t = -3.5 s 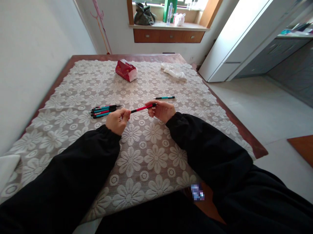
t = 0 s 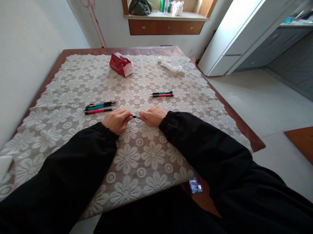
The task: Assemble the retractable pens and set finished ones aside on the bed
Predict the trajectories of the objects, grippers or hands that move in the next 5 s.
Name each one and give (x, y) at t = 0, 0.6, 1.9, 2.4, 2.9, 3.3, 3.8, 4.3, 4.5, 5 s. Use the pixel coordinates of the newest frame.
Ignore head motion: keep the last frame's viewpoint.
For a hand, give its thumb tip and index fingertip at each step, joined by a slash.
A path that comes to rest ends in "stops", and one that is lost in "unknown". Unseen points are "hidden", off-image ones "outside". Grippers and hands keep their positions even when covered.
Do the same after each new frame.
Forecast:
left hand: (131, 117)/(132, 118) (134, 119)/(133, 115) (135, 119)/(135, 116) (133, 117)/(133, 115) (125, 118)/(136, 112) (125, 118)/(137, 110) (126, 118)/(138, 111) (123, 119)/(137, 114) (125, 116)/(135, 110) (133, 118)/(134, 116)
right hand: (137, 118)/(142, 117) (138, 117)/(142, 116) (137, 118)/(138, 117) (138, 115)/(139, 116) (143, 113)/(137, 112) (143, 112)/(138, 111) (145, 113)/(141, 113) (145, 112)/(141, 113) (145, 113)/(141, 113) (140, 117)/(138, 117)

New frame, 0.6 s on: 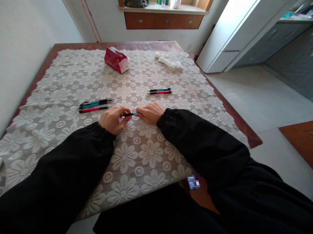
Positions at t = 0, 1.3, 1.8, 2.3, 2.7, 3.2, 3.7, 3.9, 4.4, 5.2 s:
teal pen (barrel): (135, 114) (136, 116) hidden hidden hidden hidden hidden hidden hidden (149, 102)
left hand: (131, 117)/(130, 113) (132, 117)/(132, 113) (130, 115)/(131, 113) (122, 117)/(133, 109) (122, 116)/(134, 108) (123, 116)/(135, 109) (120, 118)/(134, 112) (122, 114)/(132, 108) (131, 116)/(131, 114) (128, 113)/(130, 115)
right hand: (135, 115)/(140, 114) (134, 116)/(136, 115) (136, 113)/(136, 114) (141, 110)/(134, 110) (141, 109)/(136, 109) (143, 110)/(138, 111) (143, 110)/(139, 110) (142, 111)/(138, 111) (137, 115)/(136, 115) (147, 103)/(142, 100)

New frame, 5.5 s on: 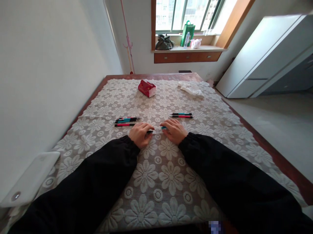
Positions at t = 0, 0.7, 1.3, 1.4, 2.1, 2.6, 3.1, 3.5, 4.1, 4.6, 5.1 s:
left hand: (152, 134)/(154, 131) (149, 133)/(153, 131) (144, 134)/(152, 131) (146, 134)/(152, 132) (145, 130)/(150, 128) (147, 132)/(151, 130) (143, 131)/(149, 127) (145, 133)/(148, 130) (149, 134)/(151, 132) stops

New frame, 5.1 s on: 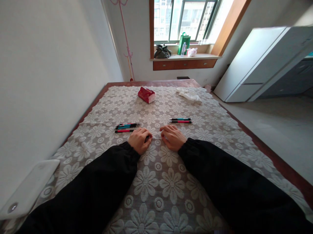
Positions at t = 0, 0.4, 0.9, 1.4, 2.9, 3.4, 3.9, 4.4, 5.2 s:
left hand: (151, 138)/(151, 138) (147, 139)/(150, 133) (149, 139)/(152, 137) (151, 136)/(153, 136) (146, 141)/(161, 136) (145, 142)/(161, 135) (145, 142)/(161, 136) (143, 143)/(161, 135) (142, 140)/(158, 132)
right hand: (163, 138)/(161, 138) (164, 136)/(162, 137) (163, 137)/(162, 137) (161, 137)/(161, 136) (161, 135)/(161, 136) (161, 136)/(161, 130) (161, 137)/(159, 131) (164, 137)/(158, 129) (165, 133)/(163, 133)

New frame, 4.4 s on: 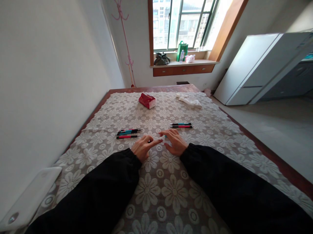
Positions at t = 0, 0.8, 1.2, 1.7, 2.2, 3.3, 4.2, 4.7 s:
teal pen (barrel): hidden (166, 138) (165, 140) (159, 142) (158, 143) (158, 143) (158, 143) (160, 136)
left hand: (144, 149)/(162, 141) (143, 146)/(159, 138) (143, 147)/(159, 139) (154, 144)/(155, 139) (155, 145)/(156, 144) (156, 145)/(155, 144) (156, 145)/(155, 142) (151, 139)/(150, 142)
right hand: (166, 143)/(159, 135) (166, 138)/(164, 138) (165, 140)/(162, 140) (160, 144)/(158, 142) (159, 145)/(158, 142) (159, 146)/(159, 144) (159, 145)/(161, 144) (164, 137)/(162, 135)

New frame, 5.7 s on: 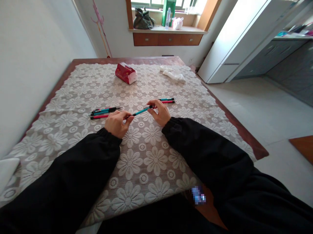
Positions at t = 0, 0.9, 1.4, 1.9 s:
right hand: (147, 109)/(146, 106) (148, 107)/(154, 113) (147, 110)/(150, 110) (152, 103)/(144, 107)

